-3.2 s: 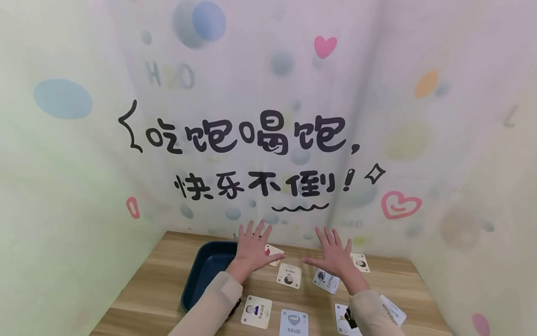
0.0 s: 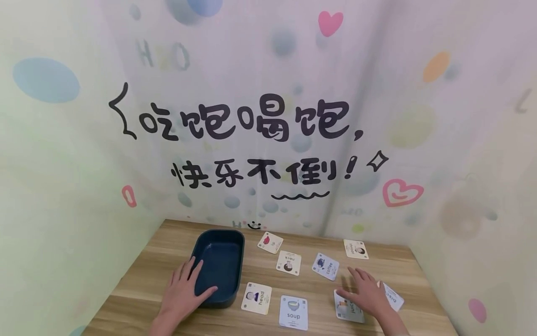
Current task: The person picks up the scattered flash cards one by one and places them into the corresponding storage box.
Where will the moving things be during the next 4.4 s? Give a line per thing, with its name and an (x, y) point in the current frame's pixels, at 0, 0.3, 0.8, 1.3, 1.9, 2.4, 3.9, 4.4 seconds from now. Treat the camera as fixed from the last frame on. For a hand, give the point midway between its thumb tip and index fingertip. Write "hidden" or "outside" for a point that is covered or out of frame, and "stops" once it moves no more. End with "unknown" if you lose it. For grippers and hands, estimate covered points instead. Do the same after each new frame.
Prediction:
right hand: (342, 278) (345, 283) (347, 290) (346, 295) (346, 302) (349, 306) (355, 300) (358, 296)

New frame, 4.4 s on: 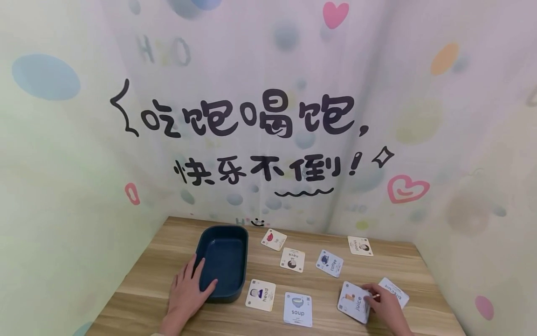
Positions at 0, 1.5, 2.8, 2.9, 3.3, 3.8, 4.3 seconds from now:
light blue juice flash card: (354, 302) (329, 284) (309, 270) (307, 270) (301, 268) (296, 267) (290, 265)
right hand: (362, 293) (338, 275) (318, 262) (316, 261) (310, 259) (305, 257) (299, 255)

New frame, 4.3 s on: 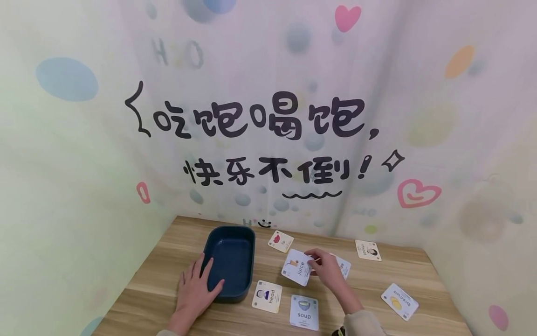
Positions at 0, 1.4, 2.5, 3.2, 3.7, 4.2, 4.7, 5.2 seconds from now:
light blue juice flash card: (297, 267) (263, 264) (246, 271) (225, 283) stops
right hand: (306, 258) (273, 258) (252, 262) (257, 264) (265, 268) (273, 273) (281, 278) (291, 285)

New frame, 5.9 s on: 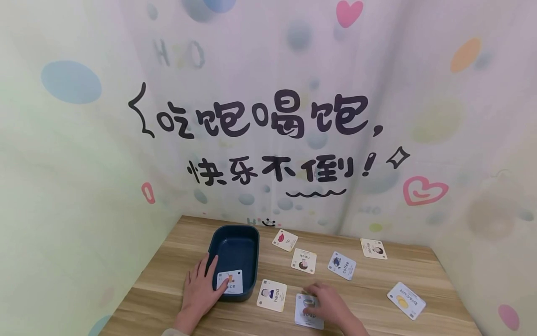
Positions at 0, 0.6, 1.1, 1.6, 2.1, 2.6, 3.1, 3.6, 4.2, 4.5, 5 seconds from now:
light blue soup flash card: (310, 311) (310, 311) (310, 311) (309, 311) (306, 304) (299, 292) (280, 279) (261, 272) (251, 270) (249, 274) (235, 278)
right hand: (301, 301) (310, 312) (311, 313) (310, 313) (309, 306) (304, 293) (285, 280) (266, 273) (256, 271) (255, 272) (258, 275)

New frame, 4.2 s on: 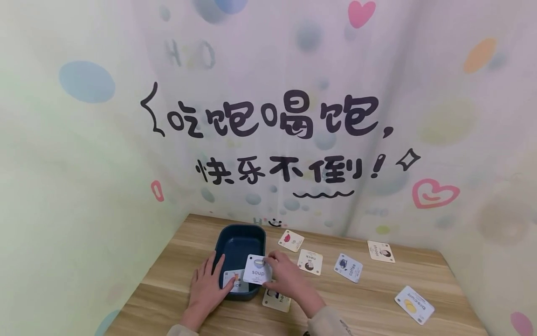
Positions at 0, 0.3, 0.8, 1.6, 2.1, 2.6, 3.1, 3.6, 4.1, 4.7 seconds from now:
light blue soup flash card: (258, 270) (256, 273) (241, 277) stops
cream head flash card: (277, 297) (277, 297) (277, 297) (277, 297) (277, 297) (277, 295) (277, 295) (277, 295) (278, 291) (280, 280)
right hand: (263, 271) (261, 272) (265, 274) (276, 285) (280, 291) (282, 294) (282, 297) (283, 298) (285, 293) (287, 282)

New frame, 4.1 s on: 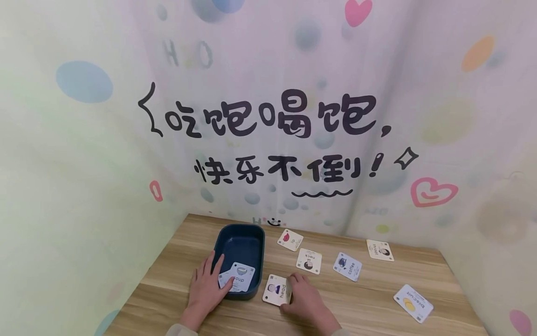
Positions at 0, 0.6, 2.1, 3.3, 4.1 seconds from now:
cream head flash card: (277, 290) (279, 279) (260, 266) (243, 277) (243, 277)
right hand: (284, 292) (286, 282) (268, 268) (275, 269) (313, 276)

